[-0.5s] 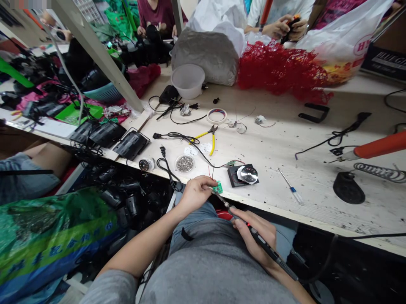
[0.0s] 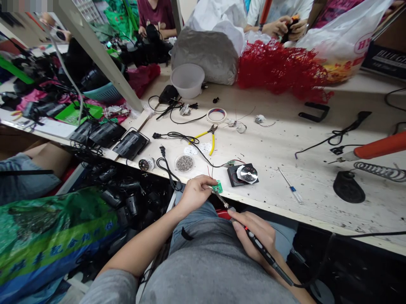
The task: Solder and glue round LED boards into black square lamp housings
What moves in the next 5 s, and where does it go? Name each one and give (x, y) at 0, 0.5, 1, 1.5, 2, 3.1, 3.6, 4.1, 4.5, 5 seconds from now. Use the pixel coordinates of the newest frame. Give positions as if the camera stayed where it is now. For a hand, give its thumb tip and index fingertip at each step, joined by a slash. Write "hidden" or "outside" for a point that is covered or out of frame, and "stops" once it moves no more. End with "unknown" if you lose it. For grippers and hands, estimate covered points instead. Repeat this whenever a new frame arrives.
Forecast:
soldering iron: (252, 236) (368, 252) (397, 243) (369, 238) outside outside outside (370, 239) (321, 236) (287, 239)
green circuit board with red wires: (218, 187) (216, 186) (218, 186) (219, 187) (219, 186) (219, 186) (222, 187) (223, 192) (224, 194) hidden
left hand: (208, 190)/(217, 185) (210, 189)/(216, 184) (216, 188)/(215, 182) (216, 188)/(217, 183) (215, 188)/(216, 183) (215, 188)/(216, 183) (216, 181)/(215, 177) (231, 174)/(226, 171) (237, 178)/(234, 178) (235, 179)/(234, 183)
right hand: (238, 221)/(227, 212) (341, 229)/(343, 217) (373, 220)/(367, 212) (360, 223)/(342, 210) outside (393, 214)/(386, 211) outside unknown

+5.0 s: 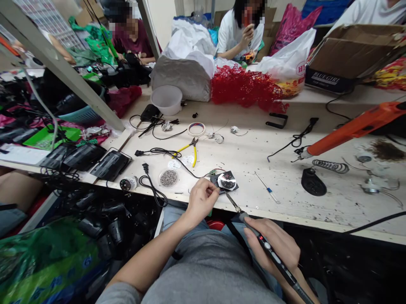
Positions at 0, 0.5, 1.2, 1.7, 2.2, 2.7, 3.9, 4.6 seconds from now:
soldering iron: (263, 241) (260, 234) (256, 230) (255, 231) (259, 234) (263, 237) (267, 235) (269, 234)
left hand: (217, 189)/(216, 192) (218, 188)/(219, 191) (217, 189)/(218, 192) (217, 189)/(218, 191) (216, 189)/(218, 191) (216, 186)/(217, 189) (222, 197)/(228, 200) (221, 190)/(225, 192)
right hand: (249, 227)/(243, 219) (245, 220)/(241, 212) (241, 215)/(238, 211) (241, 216)/(238, 212) (245, 219)/(241, 215) (248, 220)/(244, 217) (253, 222)/(250, 216) (255, 223)/(252, 217)

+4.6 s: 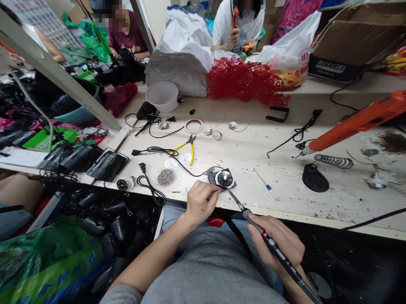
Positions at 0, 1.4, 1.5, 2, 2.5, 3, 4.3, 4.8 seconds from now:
soldering iron: (265, 235) (266, 231) (266, 232) (256, 228) (250, 227) (248, 225) (282, 251) outside
left hand: (217, 189)/(221, 191) (217, 191)/(223, 194) (215, 188)/(220, 189) (215, 187)/(216, 180) (215, 187)/(216, 179) (215, 188)/(216, 180) (214, 188)/(216, 181) (215, 187)/(217, 188)
right hand: (252, 223)/(248, 217) (254, 221)/(250, 216) (253, 220)/(249, 215) (246, 218)/(241, 212) (240, 213)/(235, 210) (239, 213)/(234, 208) (274, 231)/(270, 228) (394, 177)/(393, 181)

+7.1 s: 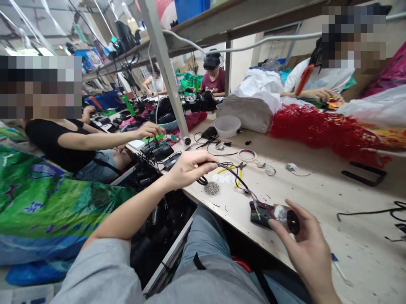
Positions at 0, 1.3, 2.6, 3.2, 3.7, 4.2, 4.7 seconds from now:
looped black power cord: (203, 171) (80, 142) hidden hidden hidden hidden hidden
round silver module with yellow driver board: hidden hidden (189, 155) (187, 154) (208, 153) (277, 234) (273, 240)
tangled black power cord: hidden hidden (172, 170) (174, 173) (168, 172) (206, 211) (189, 205)
left hand: (218, 165)/(218, 168) (84, 108)/(79, 114) (174, 153)/(168, 155) (179, 154)/(173, 155) (179, 162)/(179, 155) (211, 215)/(214, 213) (186, 207)/(189, 208)

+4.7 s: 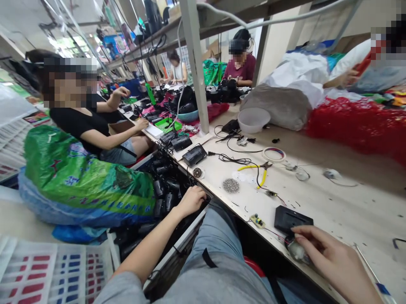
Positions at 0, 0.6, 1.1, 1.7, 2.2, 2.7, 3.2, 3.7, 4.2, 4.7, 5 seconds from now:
soldering iron: hidden hidden hidden hidden hidden hidden hidden hidden outside (339, 235) (325, 229)
small green driver board: (271, 194) (271, 194) (271, 194) (271, 194) (271, 194) (271, 194) (271, 194) (274, 187) (281, 203) stops
round silver module with yellow driver board: (297, 249) (294, 248) (293, 248) (310, 257) (335, 263) (334, 264) (328, 261) stops
tangled black power cord: (204, 198) (193, 180) (191, 183) (184, 179) (222, 160) (240, 158) (247, 164) (230, 166) stops
left hand: (201, 199)/(205, 202) (192, 179)/(191, 179) (189, 178)/(188, 178) (179, 162)/(175, 160) (206, 125)/(198, 124) (230, 137)/(227, 135) (247, 163)/(245, 160) (265, 181)/(266, 184) (269, 195)/(270, 200) (260, 198)/(266, 206) (261, 197)/(266, 205)

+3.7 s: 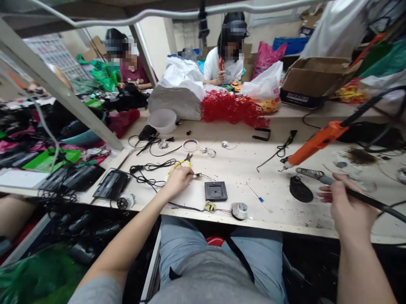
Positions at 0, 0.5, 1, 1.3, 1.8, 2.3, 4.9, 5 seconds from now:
soldering iron: (339, 186) (288, 195) (214, 209) (209, 208) (207, 210) (206, 210) hidden hidden
black power cord with plug: (162, 164) (158, 169) (160, 172) (159, 172) (158, 173) (157, 172) (153, 169) (153, 169)
small green driver board: (198, 176) (205, 187) (205, 191) (205, 190) (204, 190) (201, 191) hidden hidden
left hand: (190, 174)/(193, 177) (195, 186)/(198, 189) (191, 192)/(197, 197) (191, 192)/(197, 196) (190, 192)/(196, 196) (191, 190)/(196, 194) (183, 196)/(190, 196) (183, 196)/(190, 197)

